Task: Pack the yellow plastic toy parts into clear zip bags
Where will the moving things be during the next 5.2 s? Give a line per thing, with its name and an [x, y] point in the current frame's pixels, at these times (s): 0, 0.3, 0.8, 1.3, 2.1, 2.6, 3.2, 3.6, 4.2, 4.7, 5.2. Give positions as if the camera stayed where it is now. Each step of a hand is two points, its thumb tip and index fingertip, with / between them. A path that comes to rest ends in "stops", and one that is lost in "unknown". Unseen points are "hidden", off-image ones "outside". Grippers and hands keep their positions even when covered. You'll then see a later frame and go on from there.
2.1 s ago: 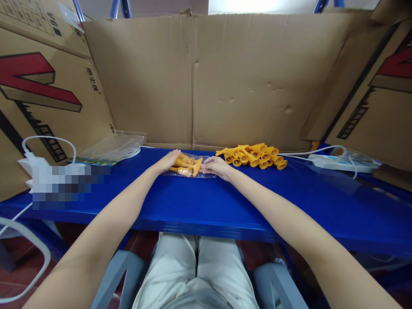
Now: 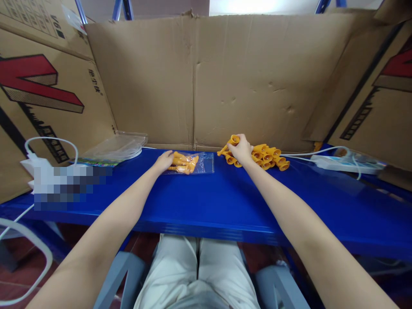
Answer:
yellow plastic toy horn: [229, 145] [225, 145] [216, 165] [206, 164] [201, 166] [200, 165] [198, 163] [195, 163] [193, 163] hidden hidden
left hand: [173, 154]/[173, 151] [173, 154]/[174, 151] [174, 155]/[175, 151] [180, 155]/[185, 155] [186, 149]/[189, 156] [186, 149]/[189, 156] [181, 147]/[187, 153] [185, 151]/[184, 151] [181, 149]/[185, 154] [180, 155]/[181, 151] [178, 157]/[181, 153]
right hand: [230, 144]/[234, 138] [220, 137]/[224, 134] [213, 171]/[208, 166] [205, 168]/[200, 165] [203, 165]/[198, 161] [204, 167]/[207, 166] [201, 167]/[203, 166] [197, 165]/[198, 164] [203, 163]/[203, 160] [201, 164]/[201, 160] [198, 161]/[203, 165]

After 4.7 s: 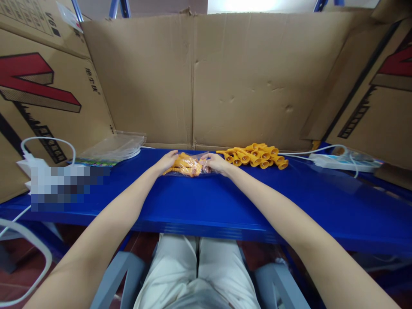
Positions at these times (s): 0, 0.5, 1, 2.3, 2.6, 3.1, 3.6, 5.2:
clear zip bag with colorful header: [188, 165] [185, 162] [191, 168] [197, 173] [198, 178] [198, 179] [197, 179] [296, 123]
left hand: [179, 155]/[180, 150] [177, 157]/[180, 153] [182, 156]/[181, 153] [185, 156]/[184, 155] [188, 157]/[187, 157] [185, 161]/[187, 157] [179, 162]/[183, 162] [178, 147]/[184, 148]
right hand: [201, 164]/[201, 160] [197, 161]/[202, 164] [215, 154]/[216, 157] unknown

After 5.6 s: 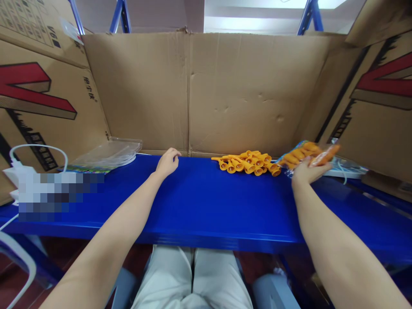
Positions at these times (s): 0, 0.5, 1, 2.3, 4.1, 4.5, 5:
clear zip bag with colorful header: [306, 156] [295, 163] [287, 169] stops
clear zip bag with colorful header: hidden hidden hidden hidden [115, 151] [118, 150] [151, 116]
left hand: [176, 157]/[182, 157] [176, 157]/[182, 158] [176, 158]/[182, 158] [180, 165]/[186, 166] unknown

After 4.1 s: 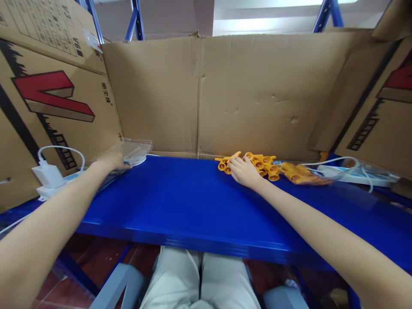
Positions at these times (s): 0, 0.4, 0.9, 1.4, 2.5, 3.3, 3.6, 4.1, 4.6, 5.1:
clear zip bag with colorful header: [129, 152] [131, 151] [163, 118] [189, 161] [181, 168] [185, 168] [190, 170] [197, 171] stops
yellow plastic toy horn: hidden hidden hidden [230, 160] [223, 156] [208, 169] [203, 172] [200, 172] [195, 173] [190, 173]
right hand: [232, 170]/[231, 168] [227, 170]/[228, 167] [219, 172]/[221, 166] [218, 167]/[220, 161] [225, 159]/[226, 158] [212, 172]/[207, 166] [208, 176]/[204, 169] [205, 176]/[203, 170] [198, 179]/[197, 171] [203, 178]/[197, 171]

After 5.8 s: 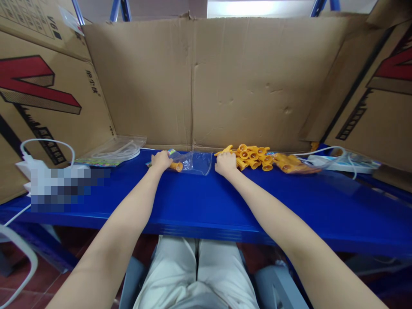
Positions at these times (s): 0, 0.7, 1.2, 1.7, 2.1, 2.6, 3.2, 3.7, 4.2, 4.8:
yellow plastic toy horn: [175, 167] [176, 166] [175, 167] [176, 166] [181, 170] [182, 169] [183, 169] [182, 169] [178, 169] [177, 169]
yellow plastic toy horn: [224, 151] [222, 147] [211, 162] [206, 166] [197, 163] [191, 160] [188, 159] [188, 158] [183, 158] [182, 159]
yellow plastic toy horn: hidden hidden hidden hidden hidden hidden [224, 157] [225, 156] [228, 144] [203, 161]
left hand: [170, 160]/[170, 156] [171, 161]/[176, 159] [172, 160]/[175, 158] [172, 159]/[175, 157] [180, 162]/[180, 159] [182, 160]/[183, 156] [181, 159]/[181, 155] [181, 160]/[180, 159] [176, 160]/[174, 160] [177, 156]/[177, 154]
right hand: [217, 163]/[220, 157] [228, 147]/[227, 148] [217, 164]/[214, 160] [213, 166]/[212, 166] [201, 167]/[201, 166] [197, 164]/[195, 162] [218, 154]/[216, 153] [224, 161]/[226, 158] [226, 140]/[232, 129] [212, 164]/[209, 156]

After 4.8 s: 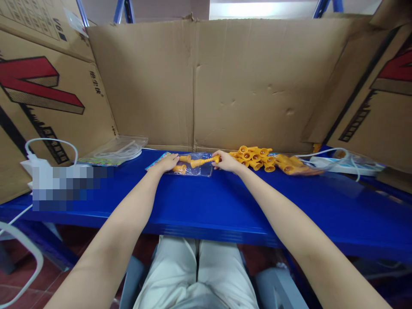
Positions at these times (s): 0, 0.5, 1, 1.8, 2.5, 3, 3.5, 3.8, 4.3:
yellow plastic toy horn: [204, 161] [202, 167] [207, 162] [205, 163] [195, 159] stops
left hand: [178, 157]/[179, 155] [179, 158]/[180, 157] [182, 158]/[183, 161] [183, 158]/[181, 164] [177, 155]/[179, 159] [178, 154]/[181, 159] [181, 155]/[184, 154] stops
right hand: [214, 164]/[210, 157] [210, 171]/[212, 172] [215, 168]/[216, 166] [215, 167]/[214, 163] [203, 167]/[199, 164] [202, 164]/[200, 160] [202, 168]/[198, 166] [214, 159]/[212, 160] [228, 163]/[228, 160]

